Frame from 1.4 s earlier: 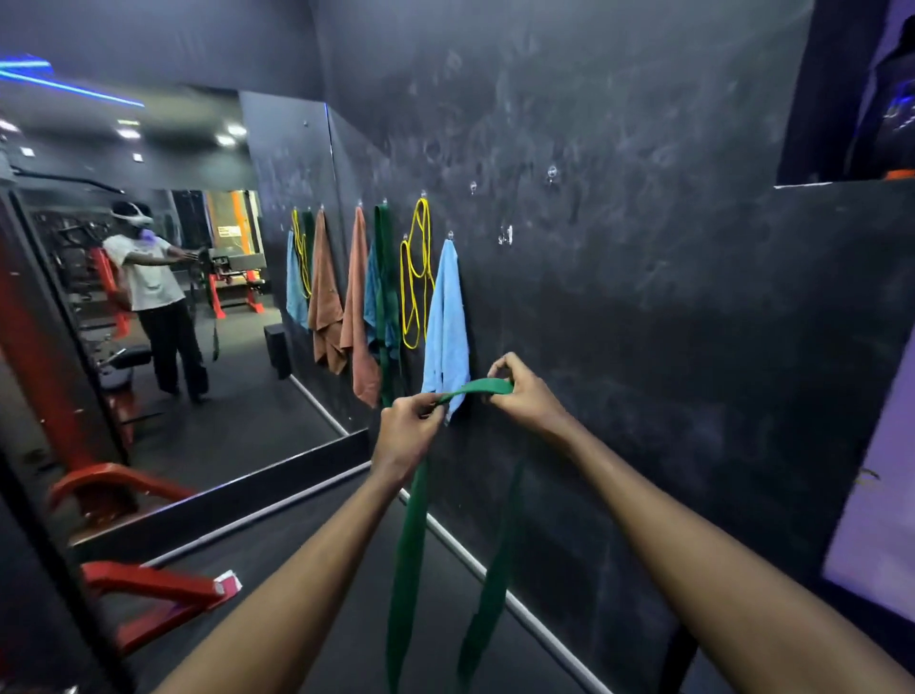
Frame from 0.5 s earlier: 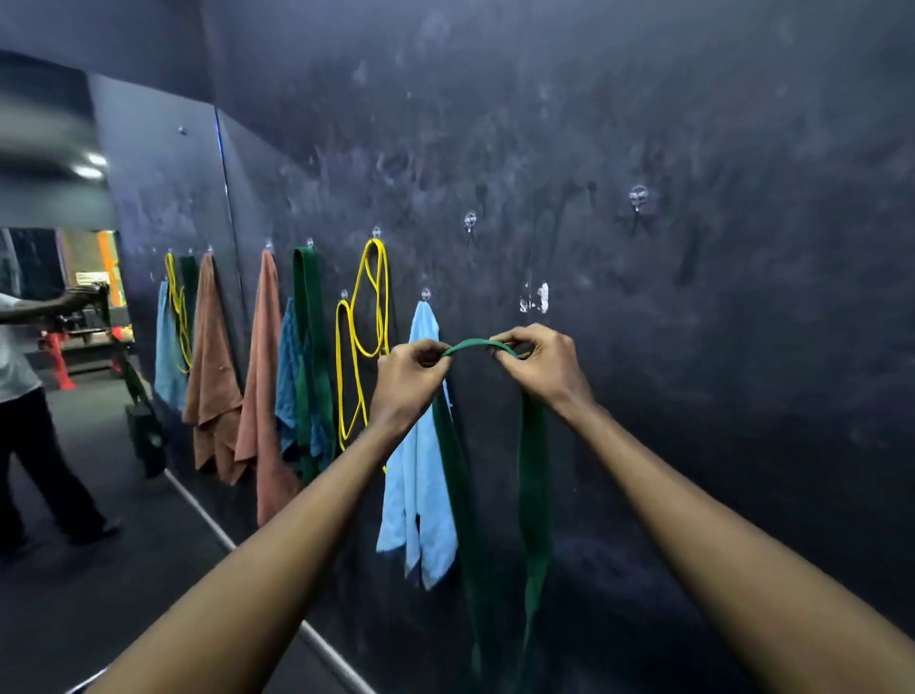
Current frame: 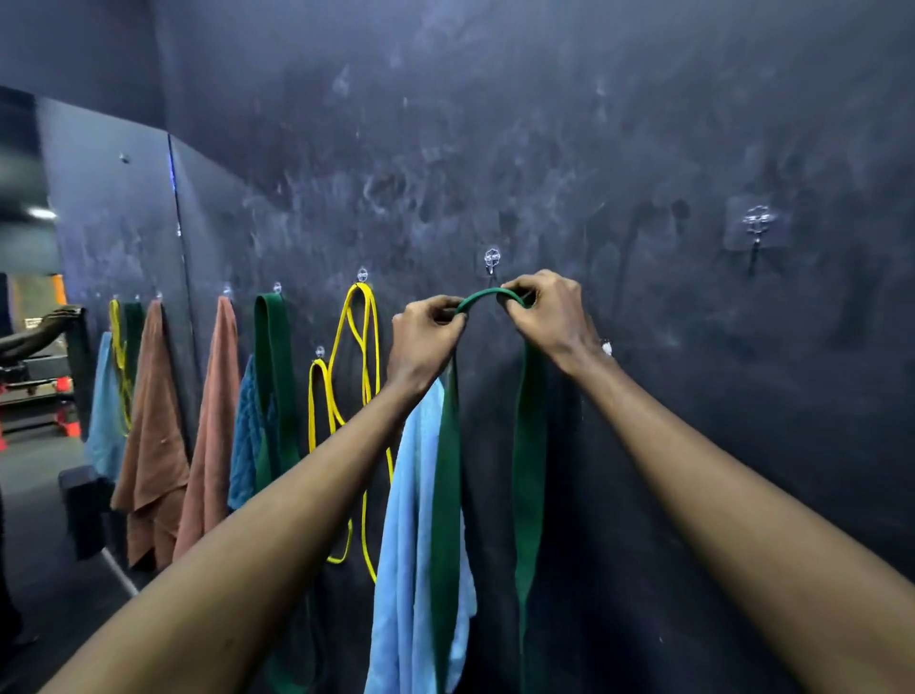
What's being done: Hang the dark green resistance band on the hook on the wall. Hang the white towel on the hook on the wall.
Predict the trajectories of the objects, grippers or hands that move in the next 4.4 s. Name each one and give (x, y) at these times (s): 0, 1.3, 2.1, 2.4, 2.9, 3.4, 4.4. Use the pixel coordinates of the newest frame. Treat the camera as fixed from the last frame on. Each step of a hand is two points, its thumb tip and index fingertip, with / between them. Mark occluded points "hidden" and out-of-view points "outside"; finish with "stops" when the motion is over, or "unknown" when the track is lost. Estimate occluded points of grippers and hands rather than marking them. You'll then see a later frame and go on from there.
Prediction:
dark green resistance band: (528, 479) (427, 455) (445, 536) (445, 536) hidden hidden hidden
left hand: (462, 311)/(467, 302) (470, 336)/(472, 308) (545, 567)/(566, 534) outside unknown
right hand: (501, 296)/(500, 288) (486, 336)/(504, 296) (795, 664)/(800, 657) outside unknown

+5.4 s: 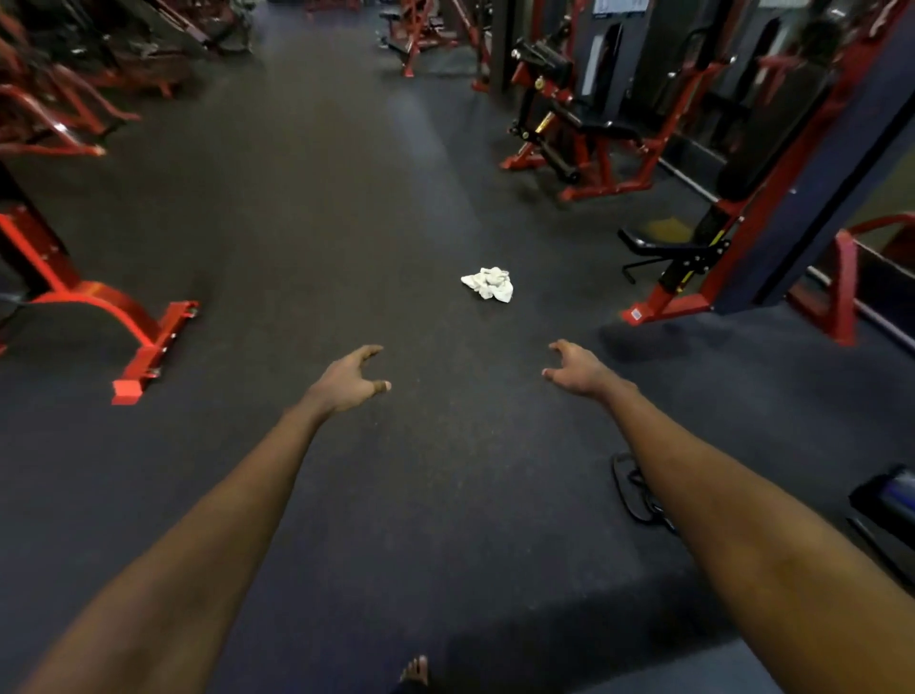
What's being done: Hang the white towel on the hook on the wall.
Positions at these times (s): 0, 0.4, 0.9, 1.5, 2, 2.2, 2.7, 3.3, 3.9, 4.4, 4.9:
white towel: (489, 283) (489, 283) (489, 283) (489, 283) (489, 283) (489, 283) (487, 282) (487, 268) (517, 170) (544, 118) (556, 131)
left hand: (389, 379)/(377, 343) (388, 270)/(384, 250) (412, 192)/(411, 181) (444, 170)/(444, 167) (458, 173)/(458, 173) (461, 188)/(460, 189) (465, 250)/(463, 249) (467, 239)/(468, 239) (508, 135)/(518, 132) (557, 62)/(557, 65) (579, 72)/(575, 76)
right hand: (542, 369)/(554, 347) (503, 281)/(515, 270) (490, 204)/(501, 200) (495, 188)/(501, 192) (496, 183)/(501, 188) (495, 197)/(499, 202) (488, 262)/(492, 264) (491, 245)/(493, 249) (528, 133)/(525, 139) (552, 83)/(552, 91) (577, 68)/(574, 69)

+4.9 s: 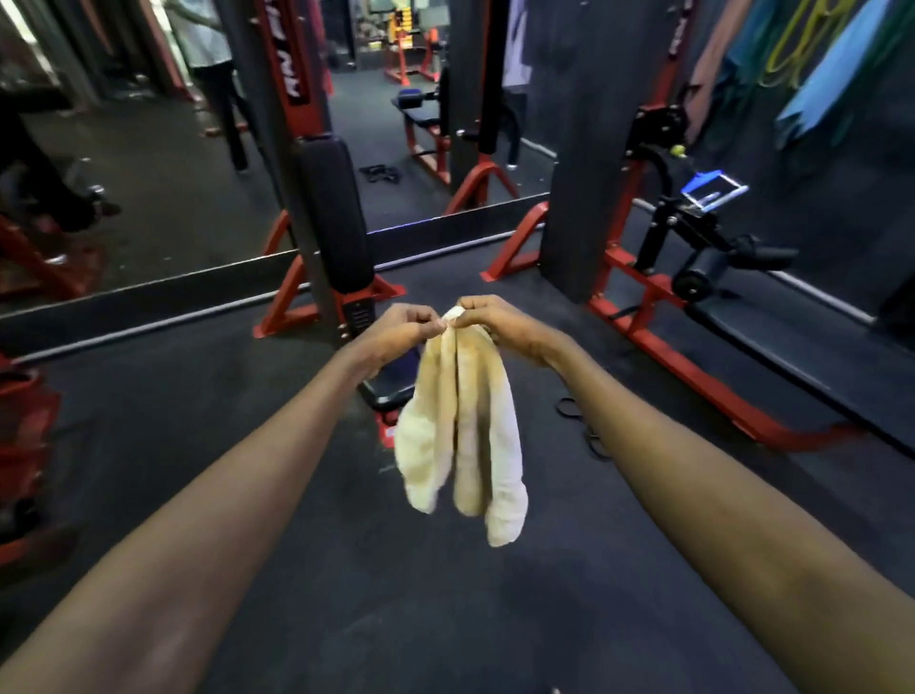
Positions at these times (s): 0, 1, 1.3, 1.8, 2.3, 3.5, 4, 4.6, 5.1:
white towel: (462, 425) outside outside outside outside outside outside outside outside
left hand: (447, 329)/(447, 341) outside outside outside outside outside outside outside outside
right hand: (457, 325)/(458, 331) outside outside outside outside outside outside outside outside

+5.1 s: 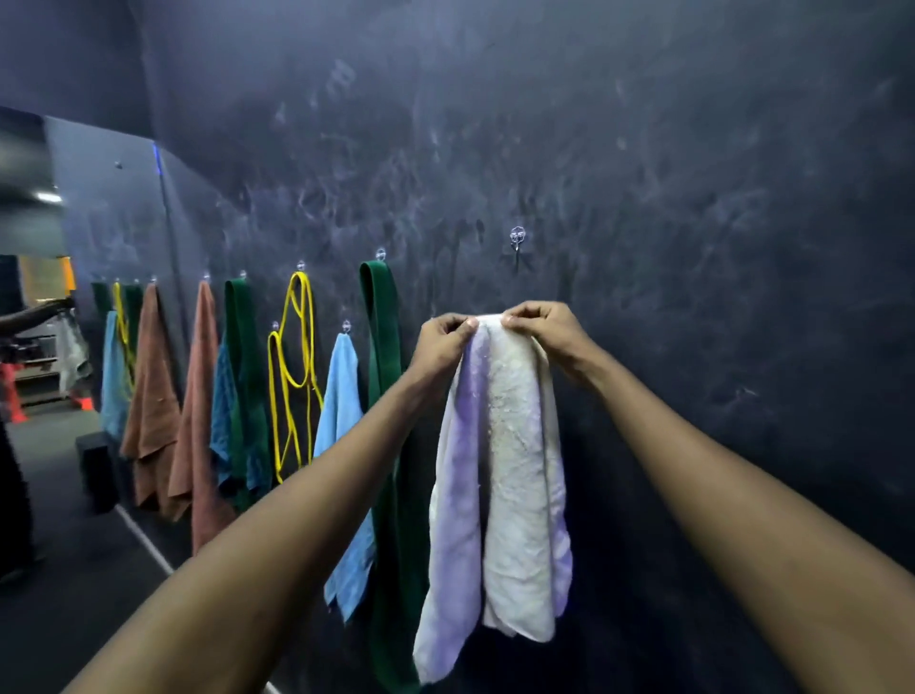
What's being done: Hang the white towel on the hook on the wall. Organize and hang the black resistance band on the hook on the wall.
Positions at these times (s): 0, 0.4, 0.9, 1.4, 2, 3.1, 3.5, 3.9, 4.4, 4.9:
white towel: (495, 486) (525, 385) (516, 410) (519, 407) (519, 407) hidden hidden hidden hidden hidden
left hand: (475, 322)/(481, 325) (500, 228)/(502, 237) (510, 260)/(510, 264) (454, 315)/(461, 305) (208, 595)/(201, 549) unknown
right hand: (507, 322)/(505, 319) (523, 224)/(525, 222) (522, 246)/(522, 245) (498, 308)/(494, 294) (368, 517)/(371, 478) unknown

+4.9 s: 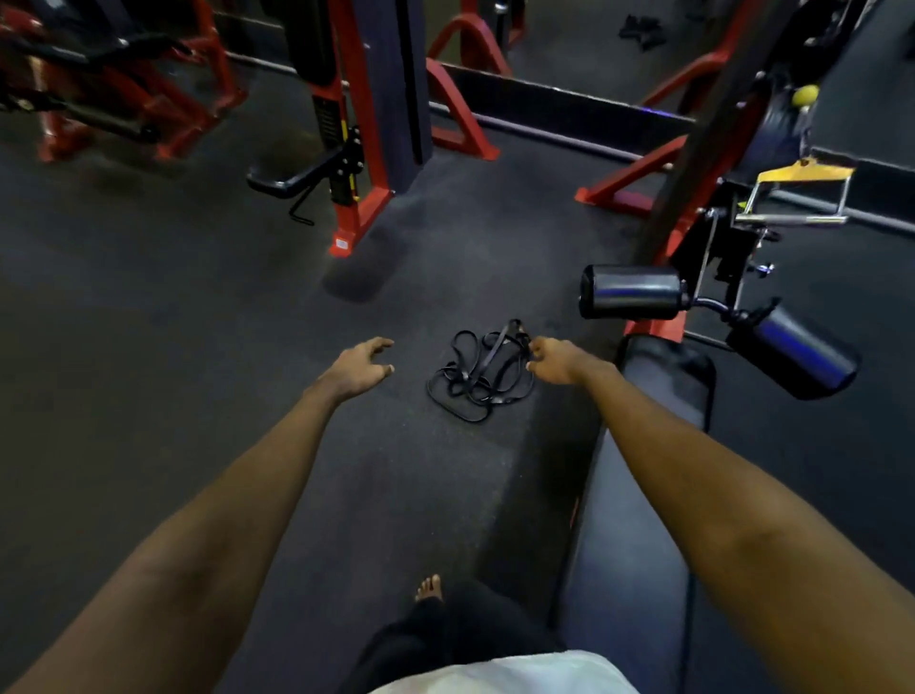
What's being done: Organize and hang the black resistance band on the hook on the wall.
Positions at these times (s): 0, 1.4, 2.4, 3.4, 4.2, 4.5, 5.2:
black resistance band: (460, 384) (463, 373) (444, 319) (404, 306) (368, 296) (378, 301) (358, 315)
black resistance band: (502, 361) (502, 361) (502, 361) (405, 394) (352, 376) (342, 375) (385, 378)
left hand: (392, 369)/(391, 345) (403, 378)/(411, 371) (405, 304)/(414, 298) (363, 262)/(375, 248) (368, 285)/(384, 255) (365, 257)/(381, 249) (353, 257)/(352, 256)
right hand: (530, 366)/(532, 356) (439, 390)/(457, 375) (438, 287)/(444, 295) (422, 220)/(441, 241) (361, 201)/(377, 223) (361, 216)/(377, 240) (419, 374)/(419, 383)

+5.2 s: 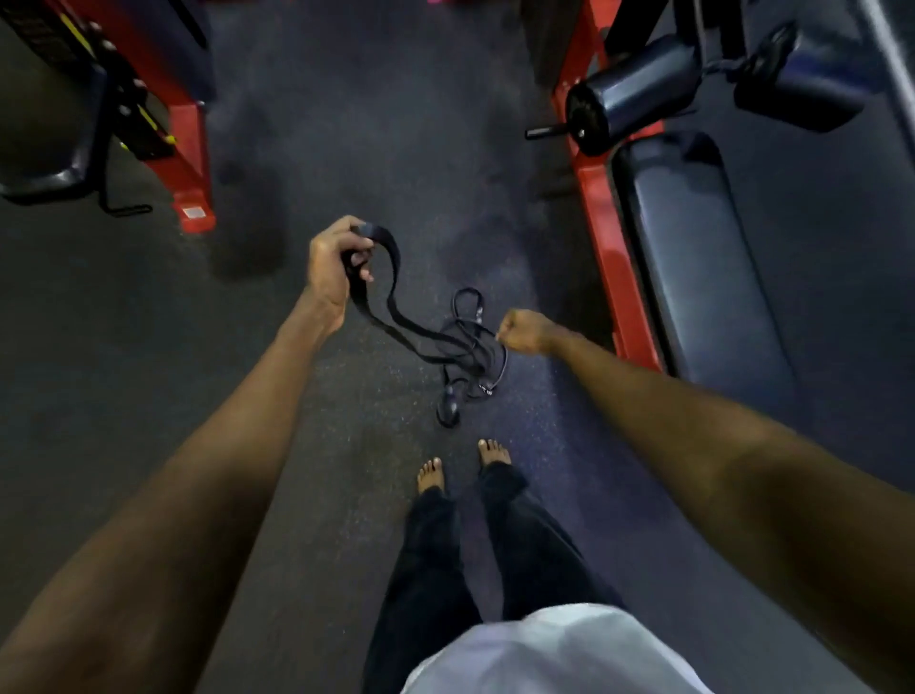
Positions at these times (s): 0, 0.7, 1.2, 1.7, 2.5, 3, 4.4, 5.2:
black resistance band: (396, 315) (436, 342) (430, 360) (437, 345) (387, 341) (409, 351) (706, 328) (890, 574)
black resistance band: (469, 365) (469, 365) (454, 359) (469, 341) (560, 348) (614, 398) outside outside
left hand: (368, 248)/(368, 247) (422, 326)/(414, 337) (428, 345)/(421, 356) (421, 335)/(412, 348) (350, 263)/(356, 284) (430, 210)/(437, 231) (815, 201)/(849, 201) outside
right hand: (502, 337)/(517, 348) (499, 396)/(495, 373) (482, 391)/(478, 373) (470, 346)/(475, 348) (551, 213)/(563, 229) (586, 194)/(598, 197) (771, 285)/(835, 225) outside

